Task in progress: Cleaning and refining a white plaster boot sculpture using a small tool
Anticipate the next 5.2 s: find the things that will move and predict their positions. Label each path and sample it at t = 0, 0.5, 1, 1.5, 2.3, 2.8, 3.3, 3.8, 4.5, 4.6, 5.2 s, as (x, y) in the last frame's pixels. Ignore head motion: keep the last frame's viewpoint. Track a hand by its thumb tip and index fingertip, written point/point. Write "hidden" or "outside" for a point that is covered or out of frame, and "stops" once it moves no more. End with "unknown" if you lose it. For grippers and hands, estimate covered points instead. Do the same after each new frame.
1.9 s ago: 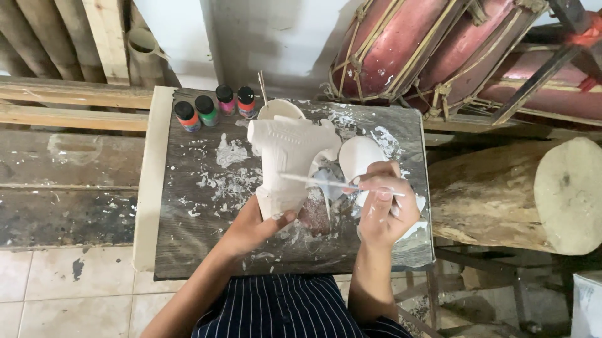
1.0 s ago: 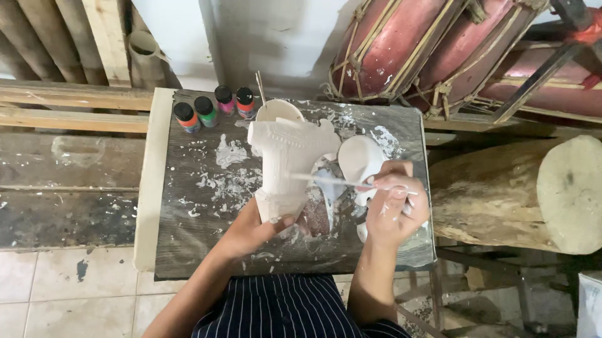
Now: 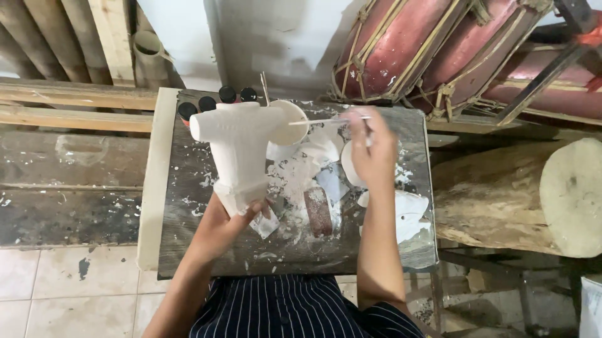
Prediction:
white plaster torso-shaped sculpture: (239, 152) (230, 151) (240, 153) (275, 166) (279, 166) (286, 167) stops
thin paintbrush: (329, 120) (285, 123) (308, 126) (353, 162) (368, 167) (372, 173) (373, 177) (362, 171) (353, 190) (354, 184) (351, 165)
left hand: (267, 205)/(262, 183) (249, 197)/(250, 181) (262, 201)/(271, 190) (281, 207)/(289, 199) (286, 210)/(292, 205) (291, 210)/(298, 207) (291, 212)/(299, 209) (291, 215)/(297, 210) (293, 213)/(297, 206) (293, 214)/(298, 207) (293, 214)/(295, 202)
right hand: (356, 115)/(347, 114) (283, 125)/(285, 131) (328, 121)/(317, 123) (407, 167)/(390, 168) (416, 178)/(396, 177) (426, 184)/(407, 182) (427, 194)/(406, 191) (417, 191)/(392, 190) (412, 185)/(381, 186) (412, 186)/(383, 187) (405, 177)/(375, 177)

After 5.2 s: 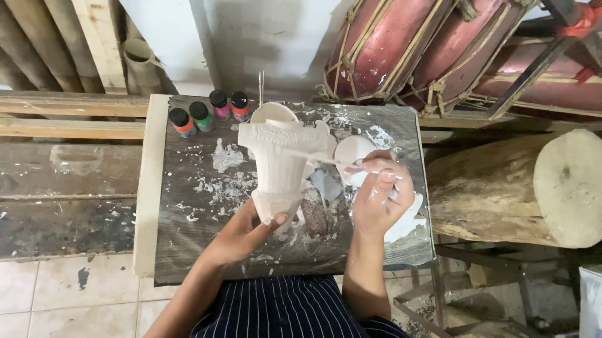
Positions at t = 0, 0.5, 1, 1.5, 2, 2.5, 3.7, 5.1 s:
white plaster torso-shaped sculpture: (280, 170) (279, 168) (236, 158) (234, 156) (240, 154) (255, 152) (258, 154) (260, 157)
thin paintbrush: (340, 163) (334, 158) (314, 113) (302, 118) (290, 123) (324, 184) (307, 195) (339, 191)
left hand: (286, 214)/(288, 203) (283, 215)/(282, 196) (255, 202)/(254, 191) (246, 200)/(247, 180) (252, 199)/(248, 174) (268, 202)/(255, 172) (274, 202)/(254, 169) (277, 211)/(261, 178)
right hand: (394, 173)/(365, 174) (382, 168)/(354, 169) (327, 108)/(318, 108) (280, 131)/(282, 130) (306, 115)/(295, 115) (380, 178)/(357, 180) (353, 191)/(331, 194) (386, 195)/(364, 196)

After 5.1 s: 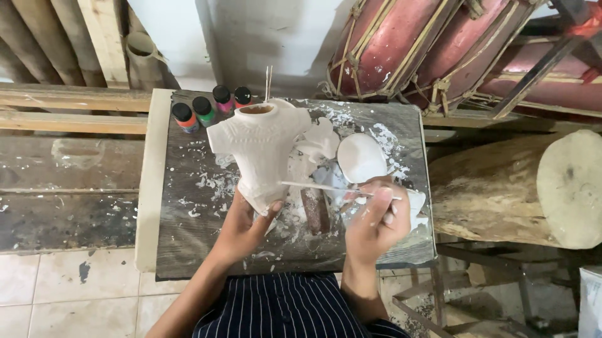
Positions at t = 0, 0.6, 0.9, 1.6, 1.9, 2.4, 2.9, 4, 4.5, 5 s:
white plaster torso-shaped sculpture: (261, 154) (258, 155) (245, 152) (240, 156) (245, 158) (266, 167) (264, 167) (271, 170) (271, 171) (259, 166)
thin paintbrush: (340, 190) (341, 190) (350, 135) (313, 120) (299, 114) (362, 160) (360, 163) (351, 176) (346, 161) (337, 170)
left hand: (277, 208)/(262, 175) (273, 206)/(268, 180) (258, 198)/(258, 180) (255, 200)/(254, 180) (259, 204)/(260, 188) (279, 209)/(279, 209) (277, 214)/(279, 208) (283, 217)/(276, 207) (283, 219)/(274, 205) (275, 216)/(264, 198)
right hand: (387, 194)/(365, 194) (397, 186)/(370, 191) (383, 134)/(365, 141) (289, 126)/(289, 128) (304, 112)/(302, 124) (421, 175)/(401, 173) (410, 187)/(389, 184) (407, 184)/(381, 183) (402, 183)/(378, 181) (395, 168)/(365, 169)

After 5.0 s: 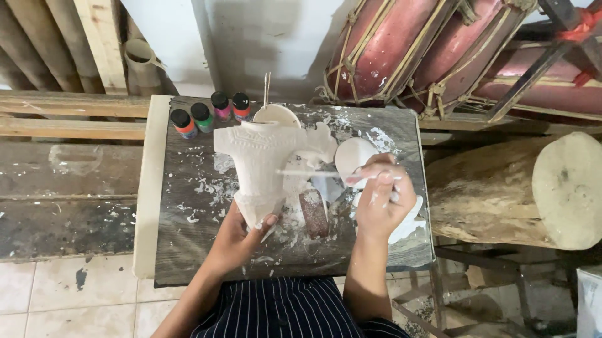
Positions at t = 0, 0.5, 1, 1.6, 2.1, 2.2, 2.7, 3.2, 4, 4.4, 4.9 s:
white plaster torso-shaped sculpture: (260, 171) (212, 159) (227, 162) (253, 168) (281, 179) stops
thin paintbrush: (337, 175) (295, 121) (276, 130) (358, 131) (328, 158) (328, 168) (336, 161) (330, 168) (329, 169) (327, 175) (335, 178)
left hand: (276, 221)/(265, 203) (240, 203)/(233, 192) (246, 204)/(237, 191) (271, 213)/(258, 197) (287, 228)/(281, 203) (287, 228)/(281, 202) (288, 228)/(281, 203) (288, 228)/(283, 204) (294, 229)/(276, 198) stops
right hand: (394, 173)/(364, 174) (296, 120)/(294, 123) (277, 134)/(271, 137) (403, 133)/(385, 132) (374, 160)/(356, 161) (375, 165)/(356, 166) (382, 168)/(365, 164) (374, 169)/(353, 167) (382, 172)/(353, 172) (374, 180)/(346, 179) (390, 179)/(361, 175)

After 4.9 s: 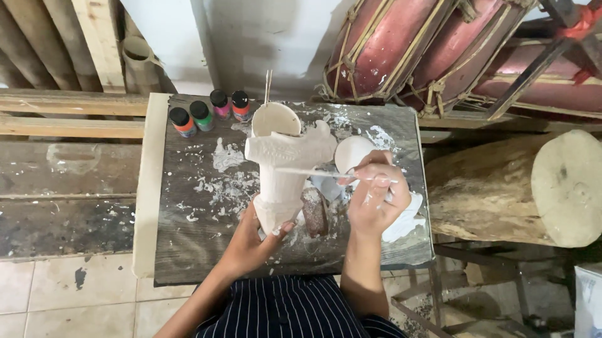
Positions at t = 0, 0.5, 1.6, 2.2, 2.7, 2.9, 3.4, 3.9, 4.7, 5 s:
white plaster torso-shaped sculpture: (282, 178) (277, 176) (230, 161) (232, 162) (253, 167) stops
thin paintbrush: (336, 176) (340, 170) (302, 123) (287, 126) (332, 167) (325, 159) (321, 182) (324, 160) (324, 176) (323, 175)
left hand: (295, 225)/(277, 197) (288, 224)/(278, 206) (224, 198)/(256, 186) (210, 204)/(258, 195) (230, 206)/(277, 201) (231, 210)/(279, 206) (232, 210)/(280, 205) (238, 211)/(283, 204) (230, 212)/(279, 205) (227, 213)/(276, 206)
right hand: (390, 176)/(361, 173) (395, 178)/(365, 177) (307, 115)/(303, 123) (288, 129)/(282, 130) (388, 174)/(366, 172) (377, 168)/(354, 170) (371, 169)/(346, 174) (373, 169)/(346, 169) (379, 168)/(356, 173) (376, 166)/(352, 173)

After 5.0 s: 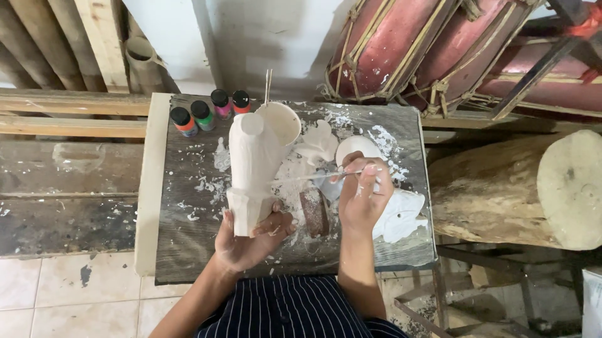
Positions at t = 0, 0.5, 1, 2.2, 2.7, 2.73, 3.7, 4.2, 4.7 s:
thin paintbrush: (323, 176) (338, 167) (290, 129) (316, 152) (316, 146) (316, 146) (306, 166) (317, 149) (318, 154)
right hand: (376, 166)/(351, 174) (383, 160)/(359, 164) (291, 121)/(291, 119) (369, 154)/(345, 152) (370, 158)/(345, 155) (369, 158)/(345, 155) (357, 169)/(333, 167) (370, 151)/(345, 153) (372, 148)/(347, 152)

